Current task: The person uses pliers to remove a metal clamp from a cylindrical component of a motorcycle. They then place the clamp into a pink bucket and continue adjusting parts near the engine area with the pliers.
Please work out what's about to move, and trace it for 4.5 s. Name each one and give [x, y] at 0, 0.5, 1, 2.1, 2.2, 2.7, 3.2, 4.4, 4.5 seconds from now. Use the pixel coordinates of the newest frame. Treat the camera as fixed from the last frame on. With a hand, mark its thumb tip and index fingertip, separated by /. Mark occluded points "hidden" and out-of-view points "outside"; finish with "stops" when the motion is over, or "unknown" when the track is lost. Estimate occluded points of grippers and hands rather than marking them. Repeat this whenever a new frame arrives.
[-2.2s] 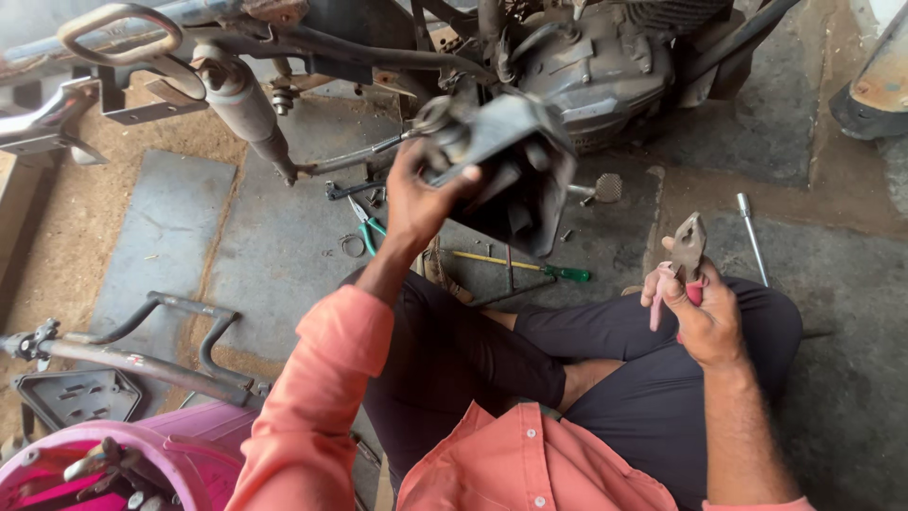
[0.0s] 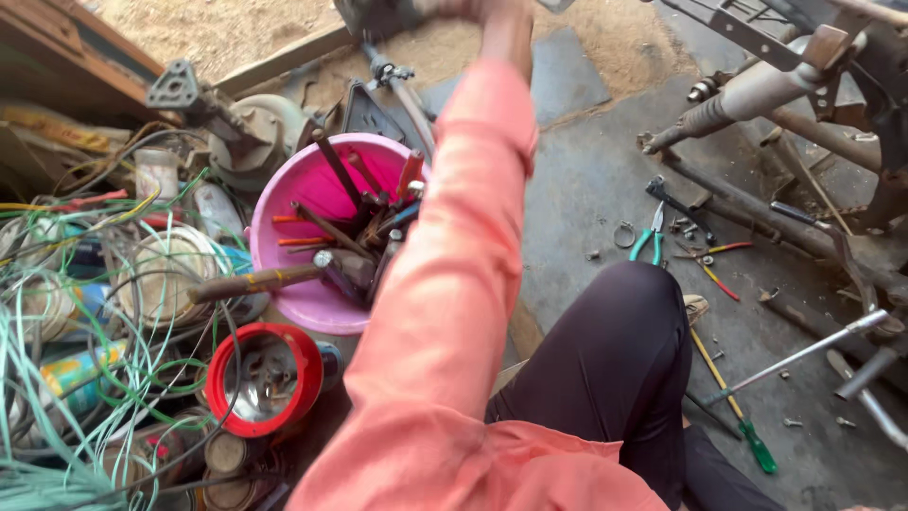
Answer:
pink-handled pliers: hidden hidden hidden outside outside [886, 452] [845, 442] outside outside
left hand: [511, 31]/[511, 37] [702, 15]/[688, 14] [883, 136]/[858, 125] outside outside outside outside [874, 153]/[876, 149] [874, 151]/[878, 145]

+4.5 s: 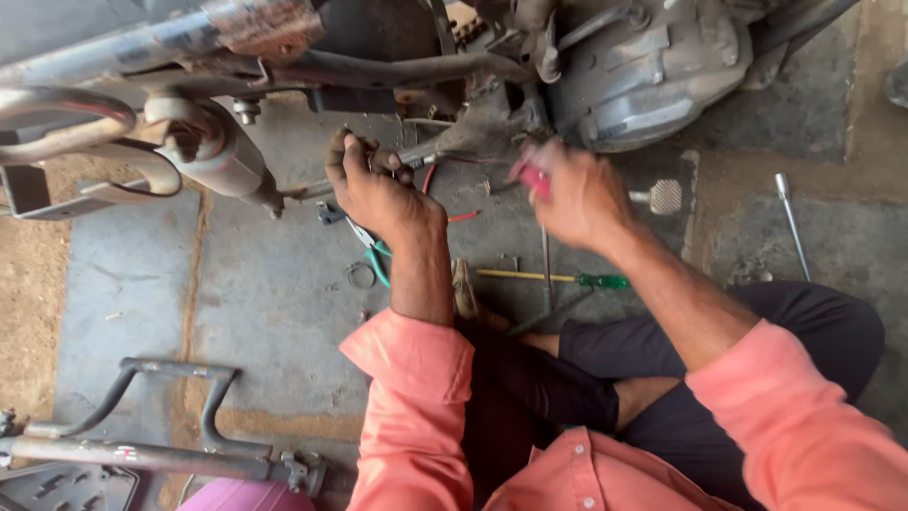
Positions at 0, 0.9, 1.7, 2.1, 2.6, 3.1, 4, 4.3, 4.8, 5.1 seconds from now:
pink-handled pliers: [528, 173] [556, 195] [583, 302] [596, 288] [616, 265] [632, 254] [696, 225] [691, 225] [693, 235] [692, 237]
left hand: [348, 144]/[344, 135] [349, 132]/[346, 121] [449, 96]/[473, 85] [463, 100]/[478, 82] [473, 116]/[477, 79] [485, 120]/[479, 78] [480, 119]/[473, 78] [488, 113]/[474, 79] stops
right hand: [542, 189]/[554, 149] [559, 230]/[570, 195] [595, 326]/[587, 289] [618, 313]/[607, 274] [639, 293]/[634, 268] [655, 283]/[645, 255] [695, 263]/[697, 239] [697, 263]/[700, 244] [684, 279]/[698, 244] [689, 281]/[701, 242]

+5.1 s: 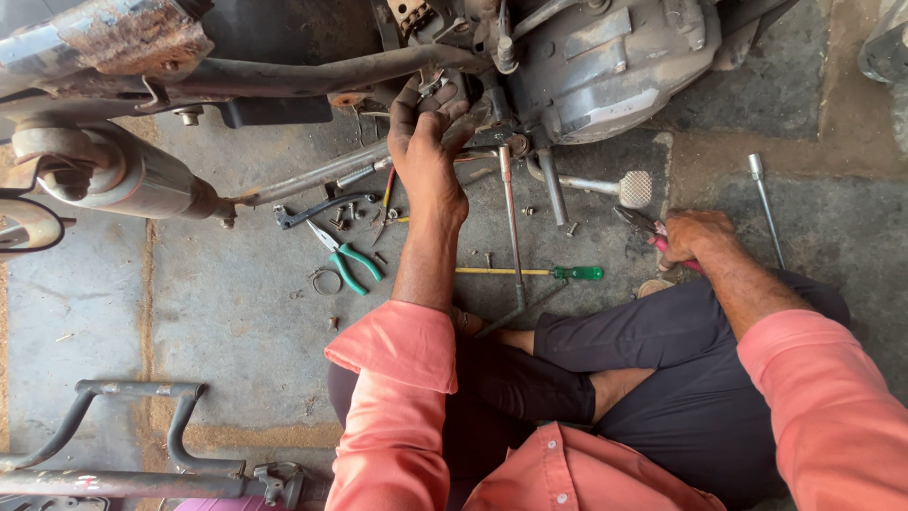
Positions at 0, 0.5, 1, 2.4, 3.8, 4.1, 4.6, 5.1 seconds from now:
left hand: [434, 116]/[418, 76] [439, 116]/[421, 72] [436, 107]/[420, 69] [445, 101]/[427, 71] [536, 132]/[493, 60] [527, 120]/[494, 72] [521, 101]/[523, 61] [521, 65]/[538, 60]
right hand: [664, 271]/[677, 229] [670, 268]/[686, 238] [571, 188]/[579, 182] outside [525, 59]/[532, 37] [495, 61]/[527, 36] unknown

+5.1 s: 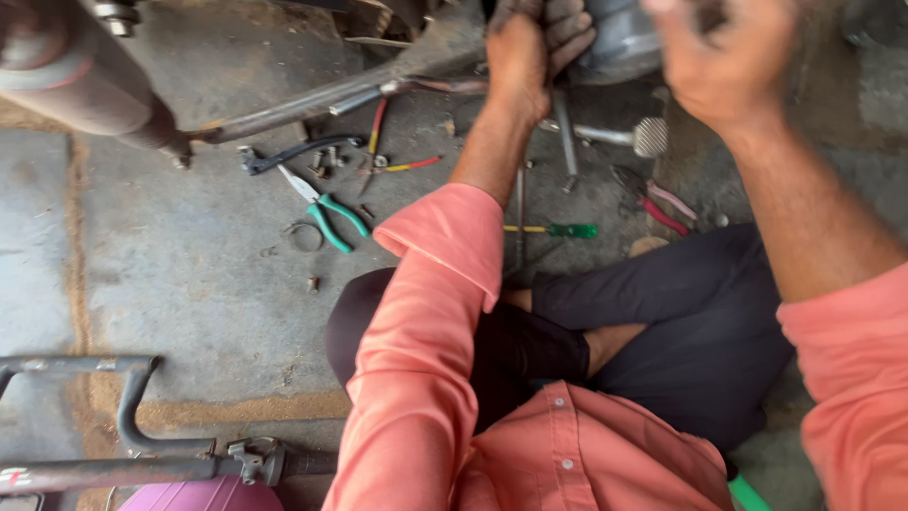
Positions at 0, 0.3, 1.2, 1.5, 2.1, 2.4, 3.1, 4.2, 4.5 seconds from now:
pink-handled pliers: [651, 199] [651, 199] [686, 179] [753, 219] [557, 100] [543, 83] [538, 86] [563, 80] [555, 82]
left hand: outside outside [527, 14]/outside [520, 12]/outside outside outside/[499, 7] [504, 23]/[471, 50] [474, 6]/[488, 14] [482, 20]/[488, 38]

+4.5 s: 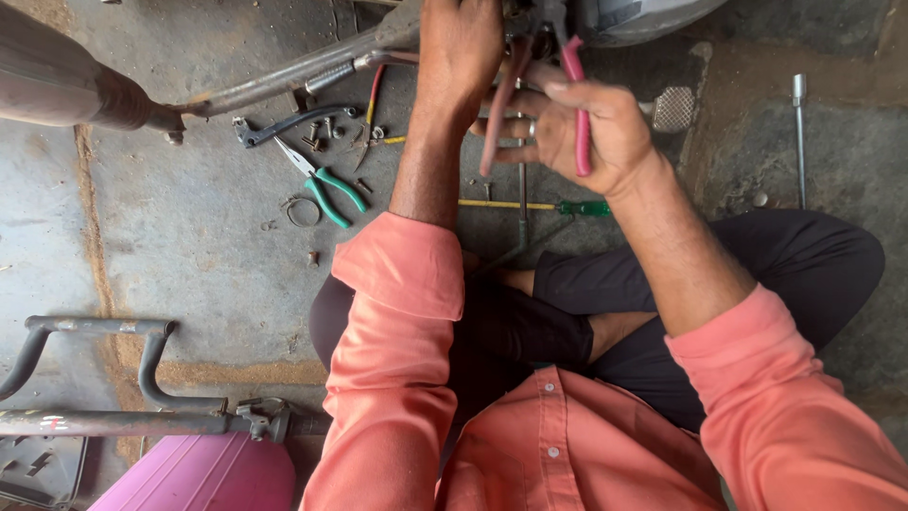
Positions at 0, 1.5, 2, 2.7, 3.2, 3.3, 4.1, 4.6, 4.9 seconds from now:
pink-handled pliers: [546, 64] [564, 61] [540, 76] [574, 75] [562, 63] [560, 60] [561, 40] [570, 46] [596, 32]
left hand: outside [516, 16]/[505, 33] [489, 70]/[456, 43] [548, 148]/[559, 146] [543, 101]/[569, 82] [525, 93]/[569, 73] [513, 66]/[563, 86] [562, 83]/[621, 64] [628, 74]/[669, 36]
right hand: [561, 90]/[499, 72] [583, 75]/[531, 79] [529, 61]/[493, 52] [581, 62]/[533, 66] [568, 50]/[546, 50] [569, 44]/[557, 41] [607, 63]/[600, 25] [609, 65]/[625, 34] [696, 97]/[712, 59]

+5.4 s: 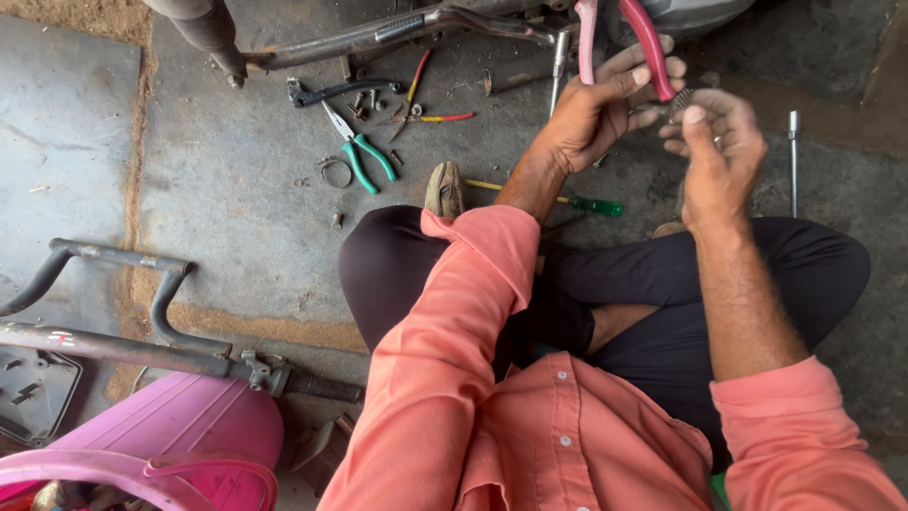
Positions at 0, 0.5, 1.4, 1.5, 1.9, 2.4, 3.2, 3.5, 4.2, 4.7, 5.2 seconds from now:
pink-handled pliers: [616, 24] [578, 39] [576, 42] [575, 45] [582, 46] [577, 46] [586, 42] [582, 45] [550, 43] [591, 67] [592, 28]
small metal clamp: hidden hidden hidden hidden hidden hidden hidden hidden [442, 13] [356, 237] [300, 380]
left hand: [641, 73]/[668, 41] [586, 51]/[616, 68] [560, 63]/[543, 85] [559, 65]/[536, 82] [565, 61]/[542, 88] [551, 56]/[546, 90] [551, 67]/[537, 87] [557, 55]/[540, 65] [444, 14]/[440, 25] [296, 108]/[308, 111] [307, 364]/[300, 361]
right hand: [692, 107]/[694, 96] [629, 53]/[602, 82] [613, 41]/[578, 46] [622, 40]/[562, 21] [591, 42]/[560, 31] [562, 38]/[555, 37] [603, 34]/[557, 32] [598, 23]/[561, 21] [549, 26]/[524, 26] [614, 29]/[583, 45] [593, 5]/[576, 15]

